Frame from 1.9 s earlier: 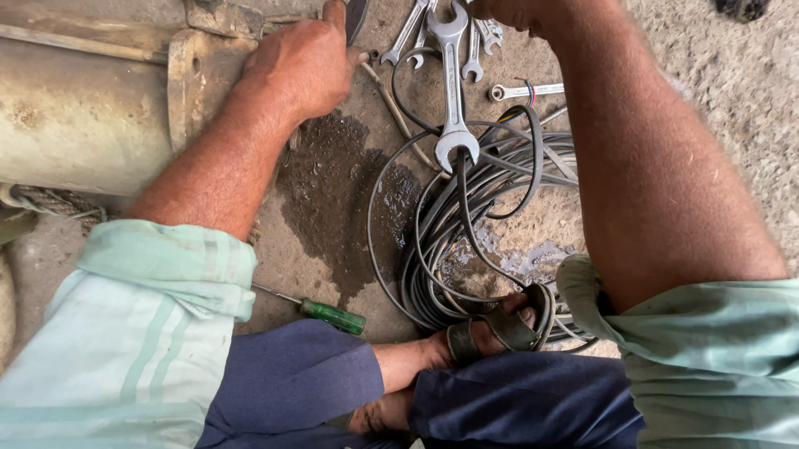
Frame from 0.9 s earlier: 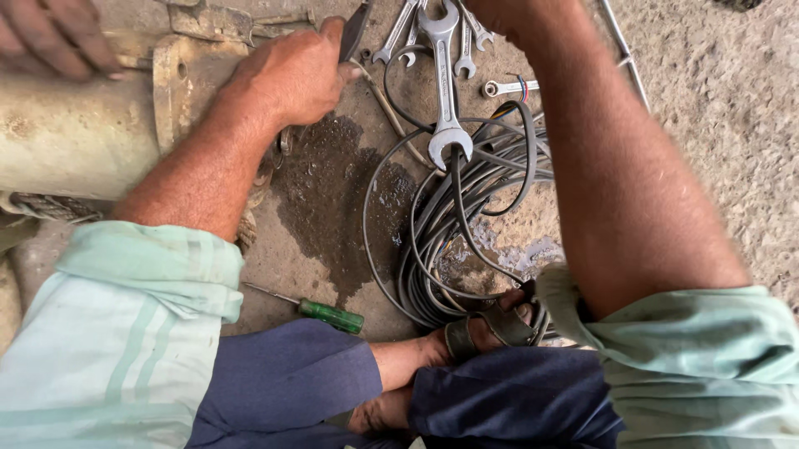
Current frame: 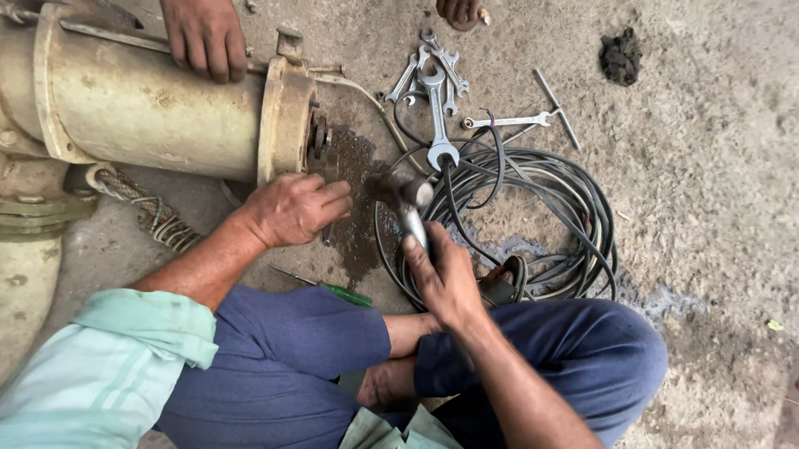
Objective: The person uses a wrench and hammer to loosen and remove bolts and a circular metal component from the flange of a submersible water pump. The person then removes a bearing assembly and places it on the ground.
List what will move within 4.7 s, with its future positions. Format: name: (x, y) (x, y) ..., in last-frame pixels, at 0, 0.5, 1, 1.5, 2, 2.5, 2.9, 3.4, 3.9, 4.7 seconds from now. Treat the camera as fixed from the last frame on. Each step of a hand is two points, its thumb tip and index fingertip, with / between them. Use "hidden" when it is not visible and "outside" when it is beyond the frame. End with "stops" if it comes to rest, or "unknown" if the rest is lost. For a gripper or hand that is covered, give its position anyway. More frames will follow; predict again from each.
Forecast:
ball-peen hammer with steel handle: (413, 224) (388, 286) (387, 298) (390, 312) (390, 297) (401, 249) (392, 283) (394, 254) (418, 261) (398, 283)
flat dark metal file: (330, 218) (332, 204) (334, 194) (334, 193) (335, 185) (328, 172) (330, 197) (332, 174) (333, 167) (328, 177)
left hand: (340, 213)/(346, 200) (341, 216)/(341, 203) (338, 214)/(340, 205) (334, 211)/(341, 208) (338, 207)/(345, 199) (345, 192)/(343, 187) (331, 209)/(337, 208) (342, 204)/(352, 187) (348, 189)/(345, 178) (331, 190)/(343, 180)
right hand: (404, 241)/(415, 238) (397, 299)/(402, 263) (399, 299)/(406, 274) (398, 317)/(406, 281) (402, 302)/(402, 268) (397, 276)/(419, 247) (396, 301)/(407, 258) (387, 280)/(411, 248) (415, 279)/(435, 246) (406, 304)/(412, 261)

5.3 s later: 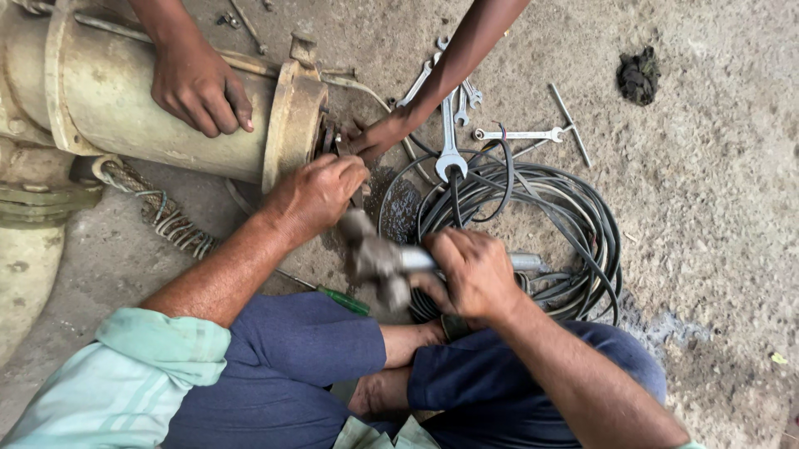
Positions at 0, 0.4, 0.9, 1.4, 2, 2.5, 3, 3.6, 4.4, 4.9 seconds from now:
ball-peen hammer with steel handle: (418, 259) (423, 228) (439, 203) (459, 194) (420, 158) (440, 162) (430, 129) (413, 115) (437, 103) (444, 105)
flat dark metal file: (350, 175) (355, 159) (334, 123) (339, 126) (342, 131) hidden hidden hidden (347, 100) (356, 100)
left hand: (348, 186)/(362, 173) (347, 169)/(360, 159) (352, 133)/(349, 109) (360, 139)/(346, 118) (348, 145)/(358, 125) (357, 141)/(359, 112) (365, 136)/(359, 114) (367, 126)/(363, 103) (370, 118)/(361, 91) (376, 113)/(374, 105)
right hand: (408, 282)/(429, 246) (417, 243)/(441, 226) (413, 225)/(444, 174) (440, 203)/(460, 166) (415, 172)/(413, 123) (429, 183)/(444, 139) (426, 141)/(427, 89) (410, 137)/(422, 77) (426, 124)/(446, 69) (430, 135)/(455, 75)

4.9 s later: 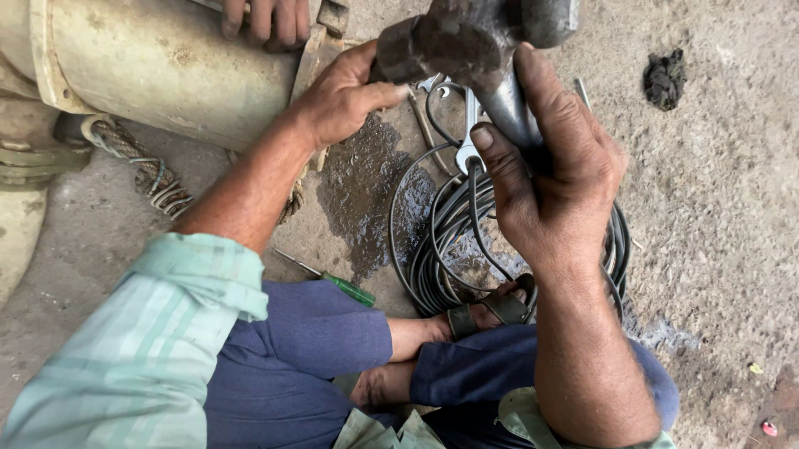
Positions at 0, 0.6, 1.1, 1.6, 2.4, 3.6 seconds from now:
ball-peen hammer with steel handle: (506, 97) (535, 63) (520, 77) (562, 45) (563, 34) hidden
flat dark metal file: (384, 77) (399, 77) (406, 72) (394, 68) (402, 38) (398, 31)
left hand: (405, 94)/(403, 85) (432, 92)/(395, 111) (435, 90)/(401, 106) (429, 82)/(400, 100) (434, 51)/(413, 50) (427, 42)/(405, 57)
right hand: (482, 129)/(528, 64) (519, 114)/(570, 44) (497, 100)/(533, 33) (535, 69)/(552, 22) (512, 34)/(519, 12) unknown

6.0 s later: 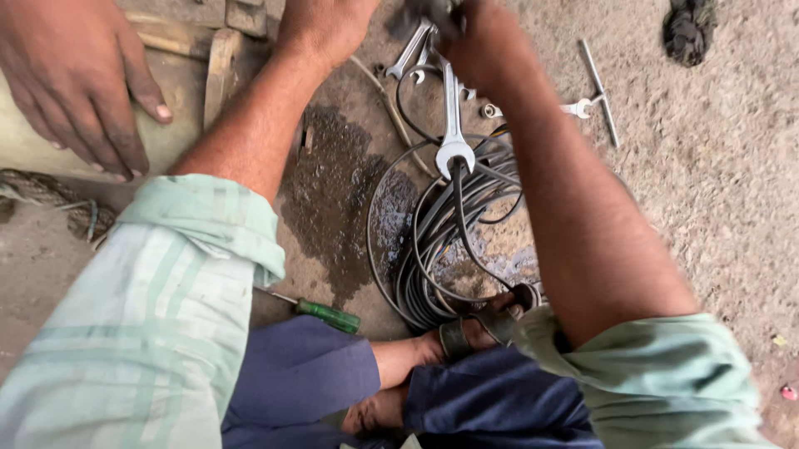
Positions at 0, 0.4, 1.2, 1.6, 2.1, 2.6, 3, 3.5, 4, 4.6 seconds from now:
ball-peen hammer with steel handle: (443, 19) (477, 149) stops
flat dark metal file: hidden (335, 104) (316, 232) (288, 235) stops
large open-ended steel wrench pair: (452, 106) (452, 106) (452, 106) (452, 106) (452, 106) (452, 106) (452, 106) (434, 190) (413, 175) (319, 154)
right hand: (441, 45)/(454, 32) (357, 129)/(371, 104) (300, 151)/(312, 121) (303, 148)/(310, 117) (297, 153)/(308, 118) (421, 141)/(424, 113) (461, 136)/(463, 106) (464, 188)/(461, 175) (437, 156)/(431, 156) (400, 63)/(398, 84)

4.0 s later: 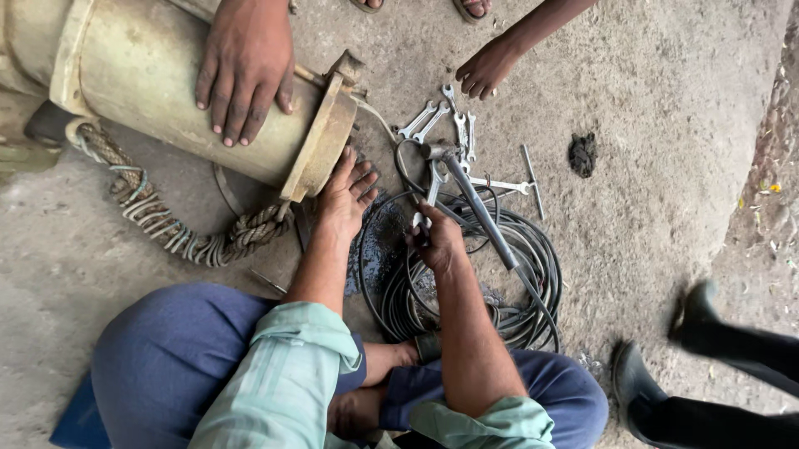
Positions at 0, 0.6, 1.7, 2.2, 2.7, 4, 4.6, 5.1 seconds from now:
large open-ended steel wrench pair: (431, 200) (411, 158) (373, 116) (437, 115) (382, 248) (330, 235) (338, 232) (316, 199)
left hand: (349, 151)/(357, 155) (350, 154)/(365, 160) (360, 163)/(356, 158) (355, 154)/(362, 146) (346, 184)/(363, 192) (356, 181)/(353, 176) (350, 141)/(359, 151) (359, 147)/(357, 137)
right hand: (423, 205)/(416, 205) (434, 129)/(423, 143) (368, 103)/(366, 113) (441, 113)/(447, 105) (363, 267)/(371, 255) (341, 258)/(335, 243) (352, 256)/(344, 240) (356, 255)/(351, 241)

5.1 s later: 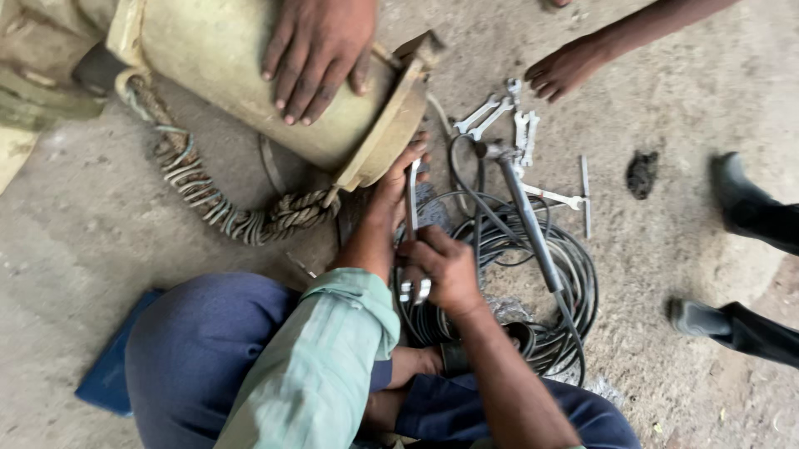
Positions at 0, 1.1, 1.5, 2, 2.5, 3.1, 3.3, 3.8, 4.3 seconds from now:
large open-ended steel wrench pair: (412, 227) (511, 176) (459, 217) (462, 190) (466, 156) (464, 98) (543, 127) (455, 205) (408, 231)
left hand: (424, 139)/(421, 126) (421, 141)/(424, 138) (407, 161)/(419, 157) (415, 151)/(420, 150) (425, 134)/(421, 128) (431, 145)/(412, 133) (423, 141)/(424, 132) (403, 174)/(423, 168) (422, 169)/(426, 166)
right hand: (407, 263)/(405, 248) (492, 166)/(491, 165) (476, 220)/(472, 214) (472, 188)/(472, 187) (480, 132)/(474, 140) (458, 92)/(457, 100) (557, 96)/(556, 91) (455, 205)/(464, 196) (402, 273)/(393, 253)

